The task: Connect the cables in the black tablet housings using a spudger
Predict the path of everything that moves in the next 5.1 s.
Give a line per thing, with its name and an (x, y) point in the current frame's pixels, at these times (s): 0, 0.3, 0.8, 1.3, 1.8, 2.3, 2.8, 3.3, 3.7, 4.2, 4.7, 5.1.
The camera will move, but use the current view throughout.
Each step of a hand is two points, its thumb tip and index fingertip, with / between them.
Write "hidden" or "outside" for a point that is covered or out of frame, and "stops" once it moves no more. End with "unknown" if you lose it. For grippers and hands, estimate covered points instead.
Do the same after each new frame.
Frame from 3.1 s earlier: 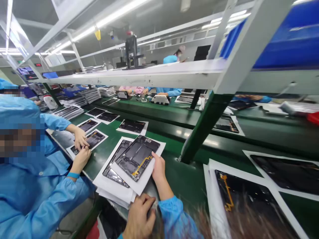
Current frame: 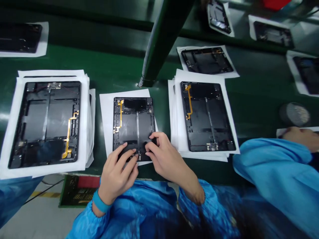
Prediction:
black spudger: hidden hidden hidden (157, 153) (159, 152) (158, 159) (159, 163) (164, 158) (162, 159) (154, 152) stops
left hand: (133, 164)/(138, 157) (134, 165)/(141, 157) (135, 164)/(143, 155) (137, 164)/(145, 153) (137, 164)/(146, 152) (138, 164)/(146, 152) (139, 165)/(147, 152) (136, 165)/(142, 157) stops
right hand: (151, 150)/(148, 151) (151, 150)/(148, 152) (150, 152)/(149, 153) (153, 150)/(150, 150) (155, 147)/(147, 145) (157, 155)/(146, 152) (157, 156)/(151, 149) (172, 161)/(156, 152) (157, 156)/(150, 154) (149, 150)/(145, 152) stops

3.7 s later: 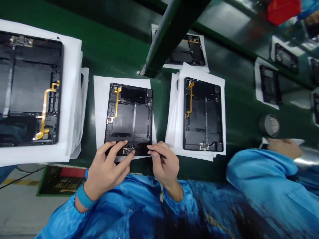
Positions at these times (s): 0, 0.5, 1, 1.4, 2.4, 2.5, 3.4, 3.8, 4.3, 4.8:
black spudger: (160, 155) (152, 146) (151, 146) (152, 146) (152, 150) (153, 148) (160, 143) (162, 143) (163, 145) (165, 147)
left hand: (126, 159)/(133, 151) (124, 159)/(132, 151) (125, 158)/(133, 151) (125, 157)/(133, 150) (126, 158)/(135, 150) (126, 159)/(135, 150) (130, 158)/(134, 149) (133, 157)/(136, 148) (138, 156)/(144, 143) (136, 155)/(144, 144)
right hand: (154, 151)/(147, 148) (146, 144)/(141, 146) (144, 144)/(142, 146) (145, 145)/(143, 146) (146, 147)/(141, 149) (146, 146)/(141, 149) (154, 140)/(149, 142) (155, 140)/(151, 142) (156, 142)/(152, 141) (158, 144)/(153, 143)

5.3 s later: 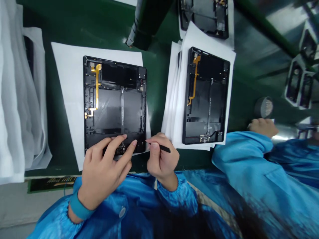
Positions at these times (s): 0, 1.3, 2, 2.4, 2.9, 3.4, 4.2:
black spudger: (161, 147) (155, 157) (155, 155) (155, 152) (156, 153) (154, 158) (146, 160)
left hand: (131, 156)/(136, 141) (129, 155)/(133, 142) (129, 156)/(133, 143) (128, 157)/(133, 143) (126, 155)/(133, 143) (118, 164)/(121, 152) (121, 162)/(123, 151)
right hand: (152, 142)/(145, 143) (144, 148)/(140, 149) (144, 147)/(139, 149) (144, 145)/(141, 149) (144, 146)/(141, 148) (141, 151)/(138, 152) (134, 154)/(129, 154)

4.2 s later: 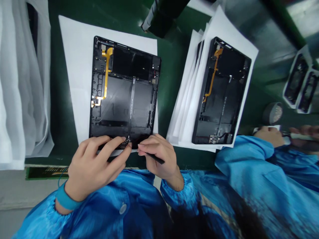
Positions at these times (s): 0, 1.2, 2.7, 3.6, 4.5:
black spudger: (155, 157) (169, 147) (158, 168) (109, 151) (109, 153)
left hand: (126, 157)/(129, 146) (120, 152)/(134, 143) (98, 158)/(98, 149) (97, 145)/(103, 133) (98, 145)/(103, 136)
right hand: (141, 150)/(137, 149) (158, 141)/(151, 140) (145, 153)/(138, 152) (113, 165)/(103, 157) (114, 167)/(104, 158)

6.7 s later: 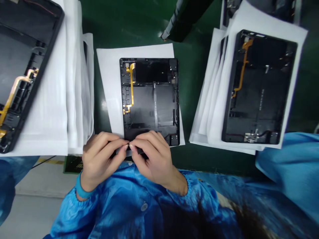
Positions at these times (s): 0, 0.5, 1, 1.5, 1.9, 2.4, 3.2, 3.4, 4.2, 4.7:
left hand: (124, 146)/(129, 143) (124, 147)/(132, 143) (124, 146)/(129, 143) (125, 146)/(129, 144) (125, 145)/(129, 143) (124, 147)/(127, 144) (118, 143)/(120, 140) (117, 144)/(119, 141) (117, 145)/(120, 144) (125, 144)/(124, 147)
right hand: (135, 146)/(131, 148) (136, 146)/(133, 149) (135, 146)/(131, 146) (135, 146)/(133, 151) (135, 146)/(131, 146) (133, 148)/(129, 146) (131, 144)/(128, 147) (130, 143)/(128, 145) (130, 142)/(134, 146) (133, 142)/(133, 147)

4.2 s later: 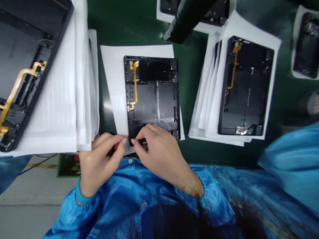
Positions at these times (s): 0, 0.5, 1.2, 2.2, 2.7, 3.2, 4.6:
left hand: (124, 142)/(127, 141) (131, 140)/(129, 143) (131, 141)/(130, 143) (132, 144)/(135, 141) (131, 144)/(131, 143) (125, 141)/(126, 141) (128, 141)/(129, 145)

